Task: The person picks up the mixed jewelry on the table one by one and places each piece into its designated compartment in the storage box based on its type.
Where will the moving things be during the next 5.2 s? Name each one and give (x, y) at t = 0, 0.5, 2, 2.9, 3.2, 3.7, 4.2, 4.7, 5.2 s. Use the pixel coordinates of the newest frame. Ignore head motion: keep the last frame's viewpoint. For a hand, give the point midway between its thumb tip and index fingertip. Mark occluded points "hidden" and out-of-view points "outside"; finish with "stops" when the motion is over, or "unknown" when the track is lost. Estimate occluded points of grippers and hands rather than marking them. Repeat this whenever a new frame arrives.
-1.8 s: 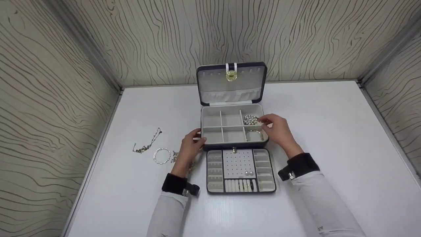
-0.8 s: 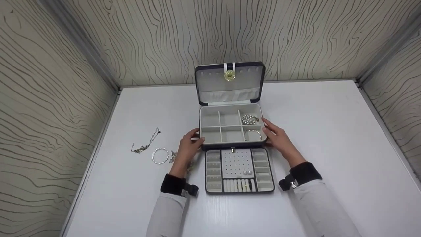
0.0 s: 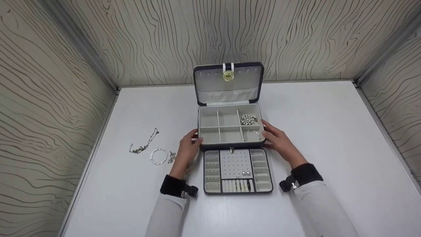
silver bangle: (159, 157) (159, 157) (159, 156) (168, 147) (180, 137) (206, 132) (211, 121) stops
left hand: (206, 139) (196, 143) (166, 163) (176, 150) (189, 141) (216, 136) (221, 126) (221, 125) (218, 129)

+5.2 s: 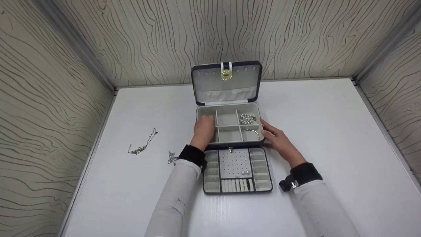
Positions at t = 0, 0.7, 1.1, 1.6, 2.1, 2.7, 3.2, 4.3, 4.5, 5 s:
colorful beaded necklace: (182, 170) (182, 170) (182, 170) (182, 170) (182, 170) (182, 170) (183, 170) (182, 158) (181, 153) (184, 144)
left hand: (217, 129) (217, 135) (221, 133) (200, 146) (176, 159) (181, 164) (185, 167) (184, 148) (181, 143) (181, 135)

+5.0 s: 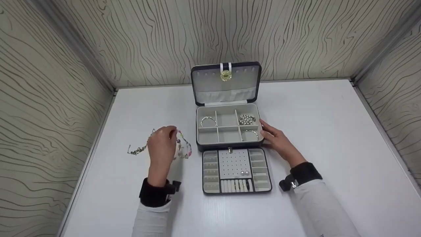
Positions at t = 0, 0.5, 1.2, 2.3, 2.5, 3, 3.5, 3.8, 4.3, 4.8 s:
colorful beaded necklace: (184, 145) (186, 126) (205, 131) (210, 138) (211, 138) (211, 138) (208, 138) stops
left hand: (181, 135) (188, 117) (209, 120) (216, 142) (216, 144) (213, 144) (202, 140) (197, 142) (184, 154) (174, 162)

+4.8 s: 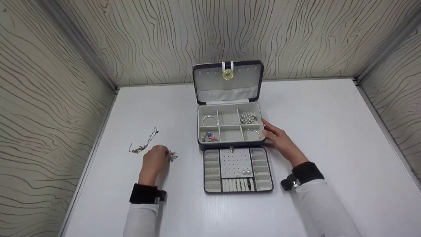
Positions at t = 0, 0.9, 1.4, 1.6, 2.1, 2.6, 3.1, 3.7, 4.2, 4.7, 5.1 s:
thin silver chain necklace: (172, 156) (172, 154) (173, 148) (173, 150) (172, 148) (173, 141) (171, 144) (175, 136) (183, 132) (187, 128) (191, 127)
left hand: (175, 161) (175, 159) (176, 149) (176, 146) (179, 145) (181, 141) (178, 137) (184, 131) (190, 125) (195, 122) (197, 120)
right hand: (267, 130) (267, 131) (267, 131) (267, 131) (267, 130) (267, 131) (267, 131) (267, 131) (267, 130) (264, 121) (252, 107)

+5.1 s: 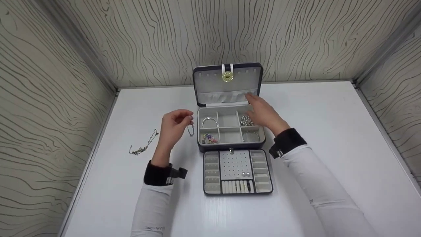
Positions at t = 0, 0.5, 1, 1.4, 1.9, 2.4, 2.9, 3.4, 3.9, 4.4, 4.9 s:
thin silver chain necklace: (191, 128) (195, 121) (204, 104) (208, 102) (208, 101) hidden hidden hidden hidden hidden hidden
left hand: (197, 122) (203, 112) (210, 102) (214, 101) (215, 95) (213, 85) (218, 87) (220, 86) (216, 88) stops

